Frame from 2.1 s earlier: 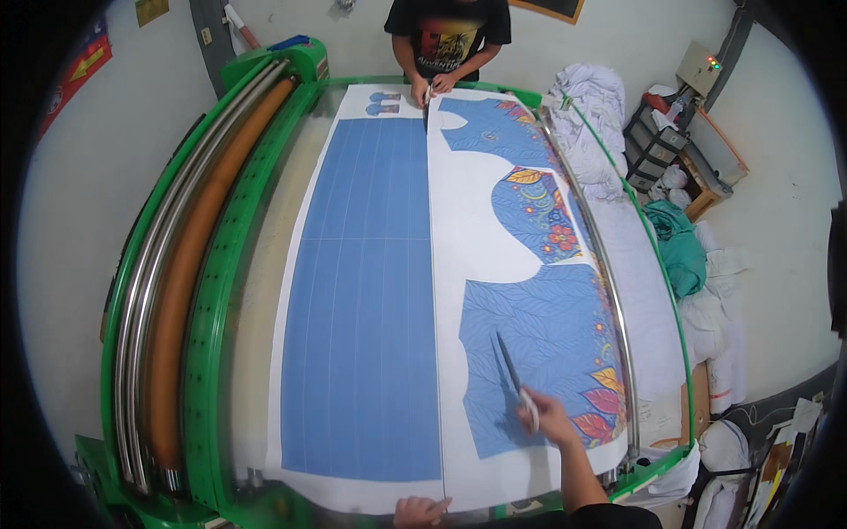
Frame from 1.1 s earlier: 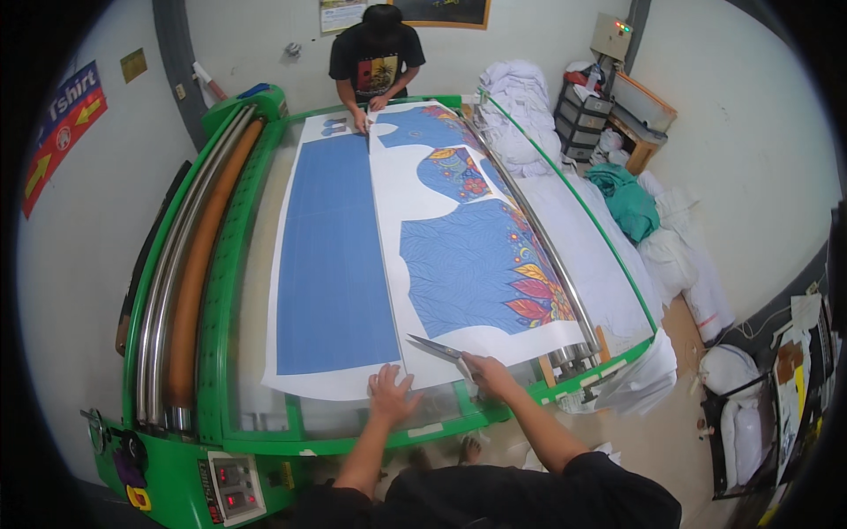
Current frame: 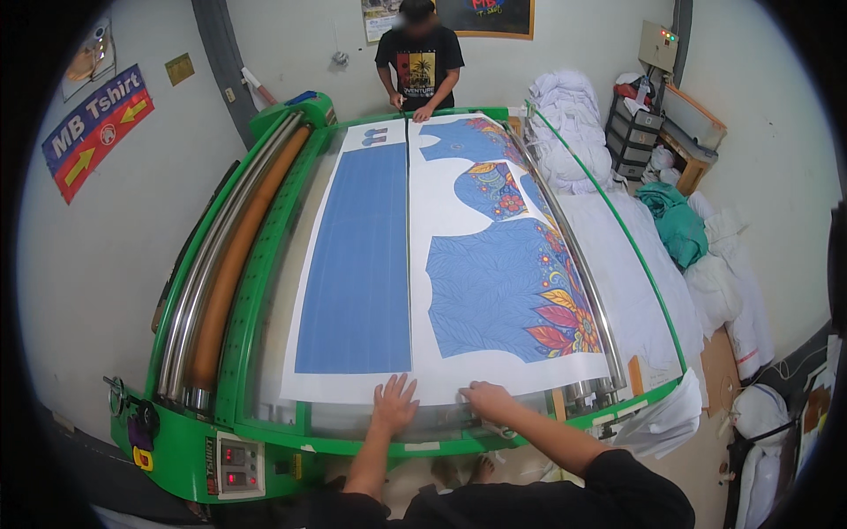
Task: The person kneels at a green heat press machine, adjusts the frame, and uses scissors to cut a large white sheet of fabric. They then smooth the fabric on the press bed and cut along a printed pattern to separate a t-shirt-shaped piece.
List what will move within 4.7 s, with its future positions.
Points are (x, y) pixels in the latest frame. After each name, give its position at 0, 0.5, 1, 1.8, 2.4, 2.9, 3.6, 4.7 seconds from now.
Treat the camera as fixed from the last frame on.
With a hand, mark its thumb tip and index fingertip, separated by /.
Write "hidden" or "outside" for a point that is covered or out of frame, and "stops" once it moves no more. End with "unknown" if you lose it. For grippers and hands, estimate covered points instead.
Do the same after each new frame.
left hand: (417, 403)/(413, 381) (419, 400)/(409, 378) (408, 399)/(389, 379) (395, 404)/(372, 382) (397, 401)/(371, 382) unknown
right hand: (470, 407)/(465, 396) (460, 402)/(457, 394) (524, 357)/(527, 342) (520, 361)/(523, 362) (479, 394)/(472, 383) stops

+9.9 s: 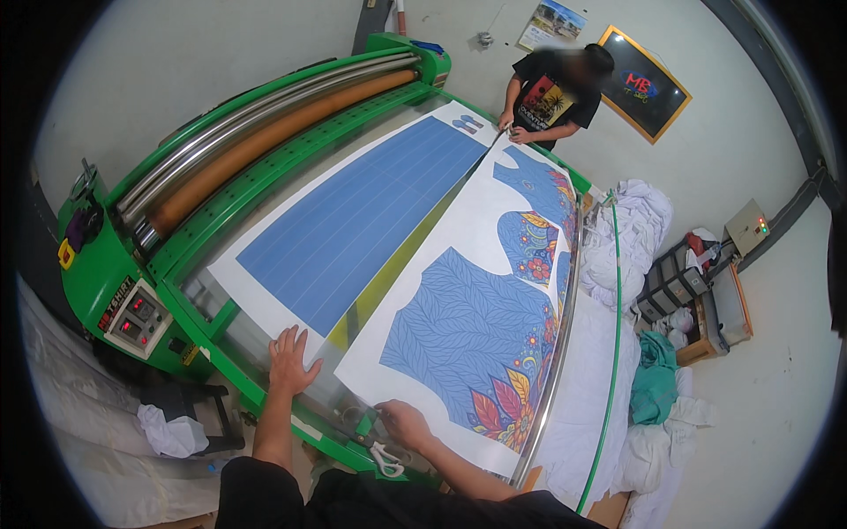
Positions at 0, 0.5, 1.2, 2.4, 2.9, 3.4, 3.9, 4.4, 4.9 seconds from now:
sheet with floral blue shirt print: (483, 275) (499, 288) (531, 318) (569, 355) (559, 342) (559, 344) (567, 351) (569, 355) (559, 351)
left hand: (319, 363)/(303, 331) (315, 361)/(299, 331) (307, 357)/(294, 327) (300, 357)/(289, 327) stops
right hand: (383, 416)/(378, 406) (483, 409)/(485, 406) (550, 452)/(546, 449) (545, 495)/(538, 498) (517, 459)/(530, 465) (515, 466)/(508, 477) (538, 480)/(536, 476) (557, 487)/(569, 481) (519, 463)/(536, 467)

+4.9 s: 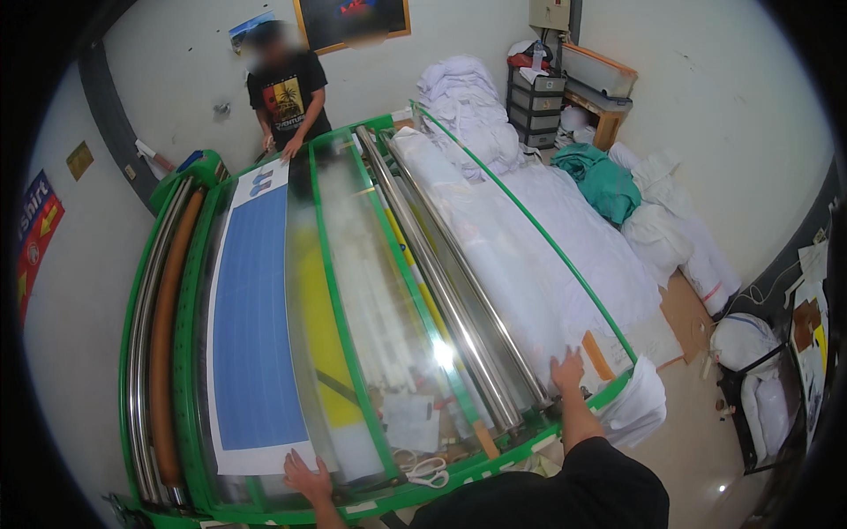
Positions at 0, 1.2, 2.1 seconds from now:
left hand: (318, 460)/(292, 451) (337, 431)/(320, 412) (273, 463)/(258, 456)
right hand: (554, 361)/(571, 349) (504, 403)/(518, 400) (534, 397)/(546, 393)

